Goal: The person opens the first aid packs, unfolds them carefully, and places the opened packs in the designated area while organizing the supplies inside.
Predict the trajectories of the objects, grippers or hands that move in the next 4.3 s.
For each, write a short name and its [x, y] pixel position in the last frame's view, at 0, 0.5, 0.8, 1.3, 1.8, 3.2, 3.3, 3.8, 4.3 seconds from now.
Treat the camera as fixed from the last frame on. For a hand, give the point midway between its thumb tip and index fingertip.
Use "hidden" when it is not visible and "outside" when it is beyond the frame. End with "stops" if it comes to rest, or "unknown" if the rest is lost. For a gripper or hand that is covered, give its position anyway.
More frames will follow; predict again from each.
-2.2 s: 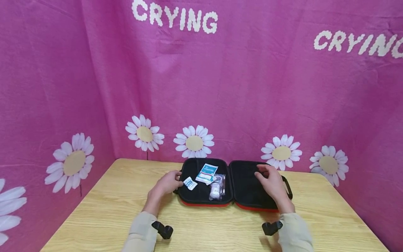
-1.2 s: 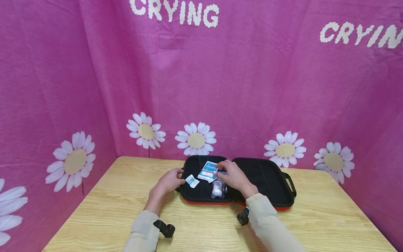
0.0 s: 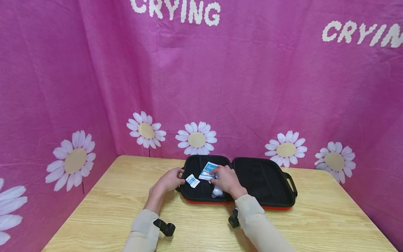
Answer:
teal and white flat packet: [209, 171] [210, 166] [216, 160] [229, 157] [245, 157] [276, 170] [278, 170] [281, 179] [280, 183]
right hand: [213, 175] [216, 167] [222, 163] [235, 160] [251, 159] [285, 161] [287, 161] [291, 170] [291, 175]

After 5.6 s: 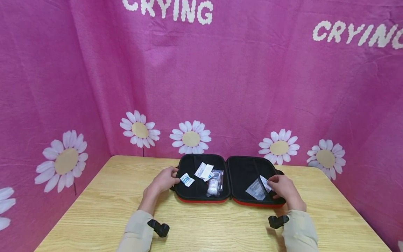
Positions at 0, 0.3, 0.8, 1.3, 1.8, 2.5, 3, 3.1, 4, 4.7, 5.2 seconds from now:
teal and white flat packet: [259, 188] [257, 188] [253, 187] [247, 187] stops
right hand: [269, 177] [263, 177] [262, 175] [259, 172] [258, 165] [244, 164] [227, 167] [226, 167] [211, 170] [206, 174] [208, 174]

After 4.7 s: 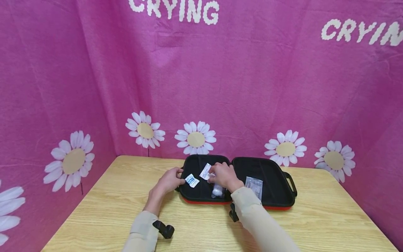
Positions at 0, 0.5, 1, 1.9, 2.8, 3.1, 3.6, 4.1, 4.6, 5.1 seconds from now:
white bandage packet: [207, 172] [207, 171] [213, 165] [239, 156] [253, 163] [261, 163] [276, 168] [278, 174] [276, 180] [272, 183]
right hand: [211, 175] [213, 175] [222, 159] [252, 152] [266, 160] [274, 160] [287, 164] [290, 168] [286, 175] [283, 179]

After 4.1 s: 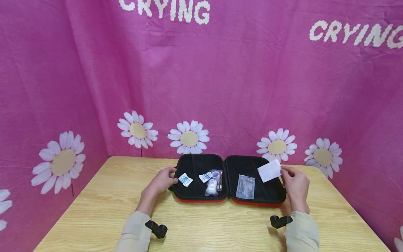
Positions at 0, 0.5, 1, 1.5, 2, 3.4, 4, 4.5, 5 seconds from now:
white bandage packet: [269, 171] [269, 178] [264, 180] [252, 178] [247, 178] [240, 177] stops
right hand: [281, 165] [278, 172] [275, 176] [263, 178] [260, 173] [255, 166] [234, 164] [220, 164] [209, 171]

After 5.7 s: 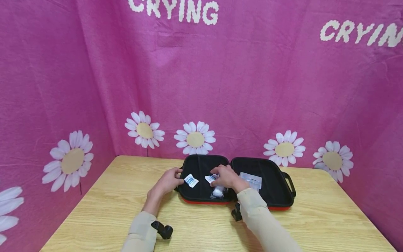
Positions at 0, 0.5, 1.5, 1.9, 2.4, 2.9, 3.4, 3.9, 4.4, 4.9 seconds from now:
small blue and white wipe sachet: [211, 178] [211, 171] [227, 161] [236, 159] [247, 157] [259, 161] [268, 168] [272, 175] [272, 183] [265, 189]
right hand: [214, 177] [215, 170] [231, 161] [239, 159] [250, 154] [263, 156] [272, 163] [275, 170] [275, 180] [270, 186]

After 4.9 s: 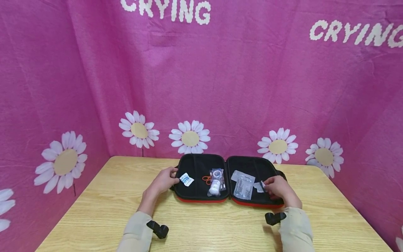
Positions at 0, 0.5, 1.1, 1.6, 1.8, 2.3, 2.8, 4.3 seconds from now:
small blue and white wipe sachet: [259, 186] [260, 190] [257, 194] stops
right hand: [264, 183] [260, 178] [259, 177] [257, 169] [250, 167] [236, 166] [218, 166] [190, 176]

